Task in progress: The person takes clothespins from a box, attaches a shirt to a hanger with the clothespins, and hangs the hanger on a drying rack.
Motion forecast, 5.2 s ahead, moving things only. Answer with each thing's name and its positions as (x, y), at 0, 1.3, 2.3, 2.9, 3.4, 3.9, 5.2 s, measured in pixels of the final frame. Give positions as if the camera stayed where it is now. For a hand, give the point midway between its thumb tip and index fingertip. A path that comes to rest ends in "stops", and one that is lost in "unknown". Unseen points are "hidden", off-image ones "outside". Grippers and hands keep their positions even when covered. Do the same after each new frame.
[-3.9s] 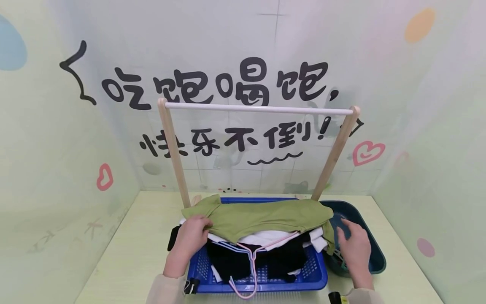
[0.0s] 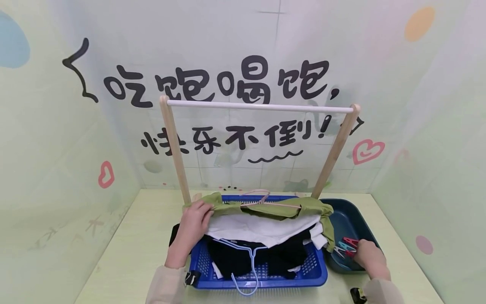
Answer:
green T-shirt: (262, 209) (252, 208) (269, 209) (271, 208) (258, 206) stops
red clothespin: (357, 250) (279, 207) hidden (222, 204) (227, 202) stops
right hand: (350, 254) (276, 208) (222, 203) (215, 200) (246, 214) (319, 220) unknown

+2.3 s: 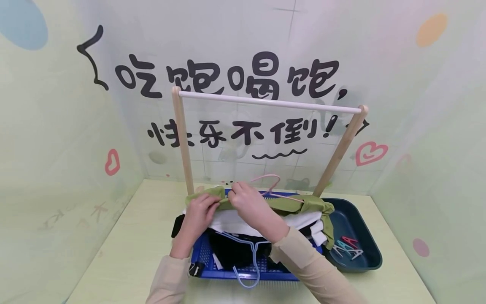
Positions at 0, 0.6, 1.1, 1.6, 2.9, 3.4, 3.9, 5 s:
green T-shirt: (273, 204) (275, 204) (262, 201) stops
turquoise clothespin: (343, 245) (343, 245) (343, 245) (343, 245) (343, 245) (342, 247) (349, 226) (318, 193)
right hand: (228, 196) (222, 193) (252, 208) (321, 217) unknown

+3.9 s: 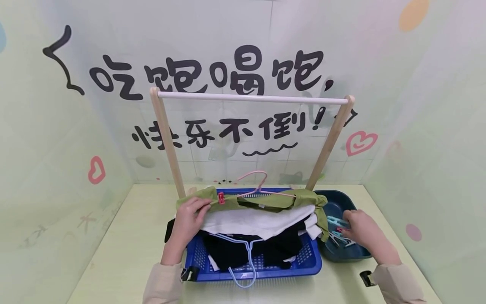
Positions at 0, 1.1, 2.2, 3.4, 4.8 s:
green T-shirt: (255, 201) (254, 202) (254, 201) (278, 174) (284, 181)
pink hanger: (259, 188) (259, 192) (257, 190) (297, 118) (291, 130)
red clothespin: (221, 198) (221, 200) (219, 201) (255, 122) (256, 130)
turquoise clothespin: (339, 222) (307, 191) (310, 192) (354, 162) (346, 175)
left hand: (204, 204) (204, 205) (203, 205) (237, 130) (236, 139)
right hand: (337, 227) (305, 194) (307, 196) (350, 171) (352, 189)

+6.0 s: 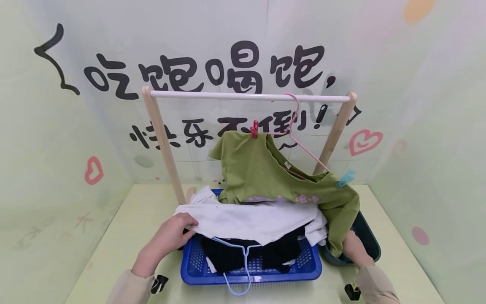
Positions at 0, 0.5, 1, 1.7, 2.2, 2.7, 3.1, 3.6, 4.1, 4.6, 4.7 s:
white T-shirt: (252, 221) (252, 221) (252, 220) (253, 209) (254, 204) (252, 204) (250, 205) (267, 204) stops
light blue hanger: (246, 250) (247, 250) (246, 248) (247, 208) (251, 192) stops
gray clothespin: hidden hidden hidden (360, 232) (356, 222) (314, 215) (263, 214) (220, 204) (204, 198) (199, 196) (201, 200)
left hand: (189, 229) (189, 231) (189, 228) (188, 210) (189, 201) stops

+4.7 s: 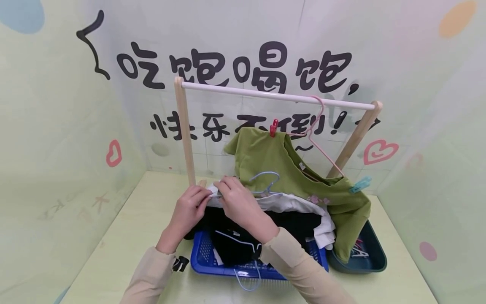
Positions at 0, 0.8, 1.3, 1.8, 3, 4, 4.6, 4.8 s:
white T-shirt: (279, 203) (263, 202) (268, 202) stops
gray clothespin: hidden hidden hidden (360, 249) hidden (373, 239) (373, 235) (368, 232)
right hand: (213, 190) (259, 211) (319, 234) (356, 247) (347, 250) (364, 237) (370, 234) (366, 232)

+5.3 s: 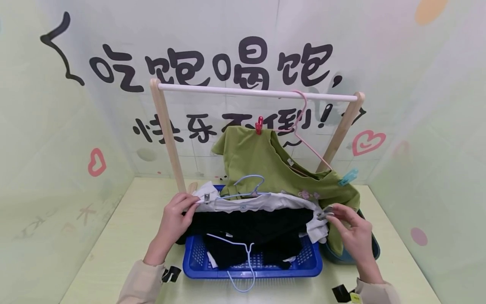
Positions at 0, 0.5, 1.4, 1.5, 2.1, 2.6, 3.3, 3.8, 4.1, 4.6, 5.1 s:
white T-shirt: (257, 203) (254, 204) (251, 204) (252, 204) (251, 205) (249, 200) (255, 191) (259, 182) (260, 178) (258, 178) (256, 179)
light blue hanger: (255, 190) (255, 191) (254, 190) (254, 191) (254, 192) (256, 186) (271, 147) (280, 129) (281, 118) (276, 122) (272, 123)
gray clothespin: (207, 198) (206, 199) (207, 200) (206, 200) (205, 201) (206, 193) (217, 149) (226, 126) (226, 115) (224, 117) (222, 119)
gray clothespin: (324, 214) (298, 195) (290, 193) (290, 193) (292, 198) (298, 195) (314, 170) (323, 160) (322, 151) (314, 150) (310, 150)
left hand: (193, 201) (192, 203) (192, 204) (192, 204) (191, 204) (192, 196) (202, 154) (209, 133) (210, 122) (207, 125) (208, 127)
right hand: (323, 213) (295, 194) (285, 191) (285, 192) (287, 200) (293, 195) (308, 177) (318, 167) (319, 157) (312, 158) (308, 157)

